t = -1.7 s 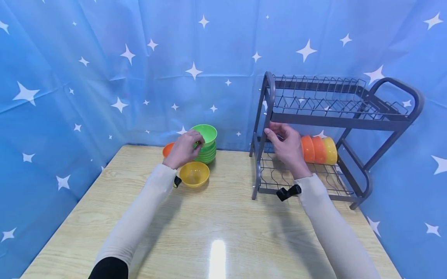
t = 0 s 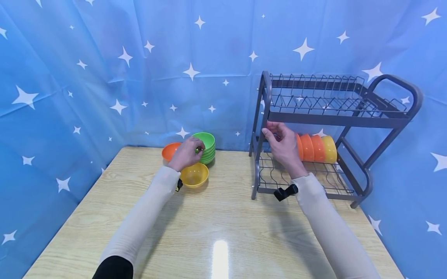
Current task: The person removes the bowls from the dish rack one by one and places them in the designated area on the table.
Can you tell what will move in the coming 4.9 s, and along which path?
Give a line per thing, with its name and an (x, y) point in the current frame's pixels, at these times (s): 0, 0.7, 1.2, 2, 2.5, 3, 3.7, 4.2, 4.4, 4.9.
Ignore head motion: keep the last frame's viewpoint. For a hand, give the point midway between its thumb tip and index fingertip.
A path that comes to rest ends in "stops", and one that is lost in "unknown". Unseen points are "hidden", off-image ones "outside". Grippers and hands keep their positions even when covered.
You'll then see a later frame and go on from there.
left hand: (208, 152) (218, 146) (233, 140) (259, 131) (272, 124) stops
right hand: (270, 127) (270, 127) (272, 131) (287, 140) (292, 140) (293, 144) (296, 144) (292, 141) (291, 141) (287, 143)

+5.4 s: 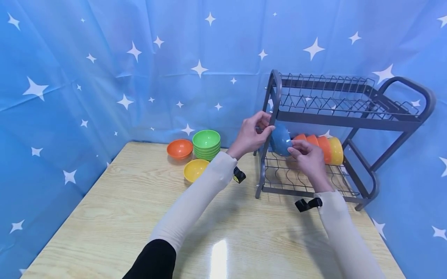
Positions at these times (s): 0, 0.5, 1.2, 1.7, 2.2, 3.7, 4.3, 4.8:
blue plastic bowl: (281, 140) (284, 143) (291, 146) (291, 149) (283, 152) (255, 162) (229, 150) (206, 144)
left hand: (280, 124) (280, 124) (280, 124) (279, 122) (267, 132) (254, 181) (232, 166) (212, 160)
right hand: (295, 145) (302, 149) (308, 155) (310, 161) (303, 166) (272, 176) (275, 146) (281, 130)

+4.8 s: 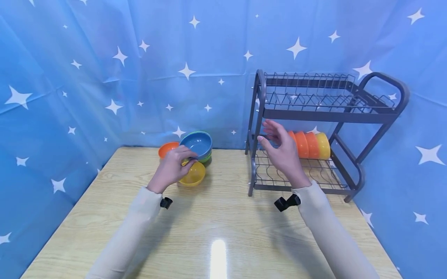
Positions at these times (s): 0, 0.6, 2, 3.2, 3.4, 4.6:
blue plastic bowl: (196, 145) (169, 151) (162, 174) (158, 176) stops
left hand: (203, 161) (178, 163) (170, 189) (189, 167) (195, 163) (248, 131)

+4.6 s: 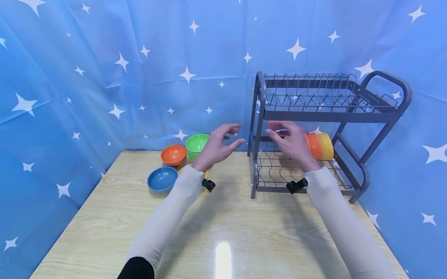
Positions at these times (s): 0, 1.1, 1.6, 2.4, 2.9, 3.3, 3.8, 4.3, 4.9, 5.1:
orange plastic bowl: (294, 144) (294, 144) (288, 145) (288, 145) (286, 145) (283, 144) (279, 141) (274, 141) (272, 143) (273, 145)
left hand: (249, 133) (269, 123) stops
right hand: (273, 127) (301, 142) (302, 143) (305, 143) (304, 143) (302, 143) (298, 141) (294, 143) (295, 148) (297, 150)

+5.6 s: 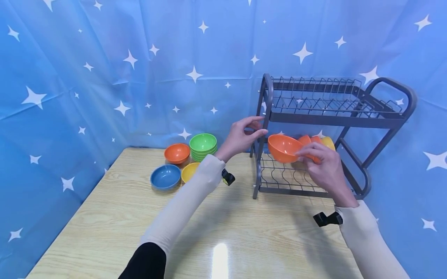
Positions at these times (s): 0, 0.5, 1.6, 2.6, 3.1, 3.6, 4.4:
orange plastic bowl: (285, 149) (281, 151) (260, 166) (245, 156) (225, 144) (204, 133) (178, 131)
left hand: (271, 124) (258, 143) (258, 184) (242, 173) (226, 159) (207, 147) (184, 139)
right hand: (304, 157) (301, 162) (281, 179) (274, 160) (274, 144) (274, 132) (271, 130)

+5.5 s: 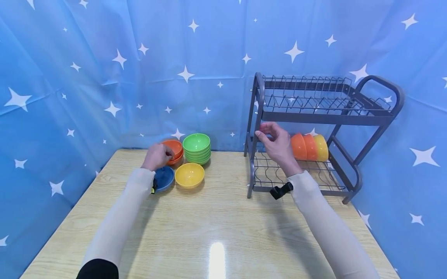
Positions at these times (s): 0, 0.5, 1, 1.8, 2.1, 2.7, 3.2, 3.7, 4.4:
left hand: (178, 157) (180, 160) (180, 148) (208, 138) (224, 133) (253, 128) (266, 123) stops
right hand: (264, 129) (264, 130) (264, 130) (264, 129) (264, 130) (280, 136) (300, 139) (307, 142) (311, 144)

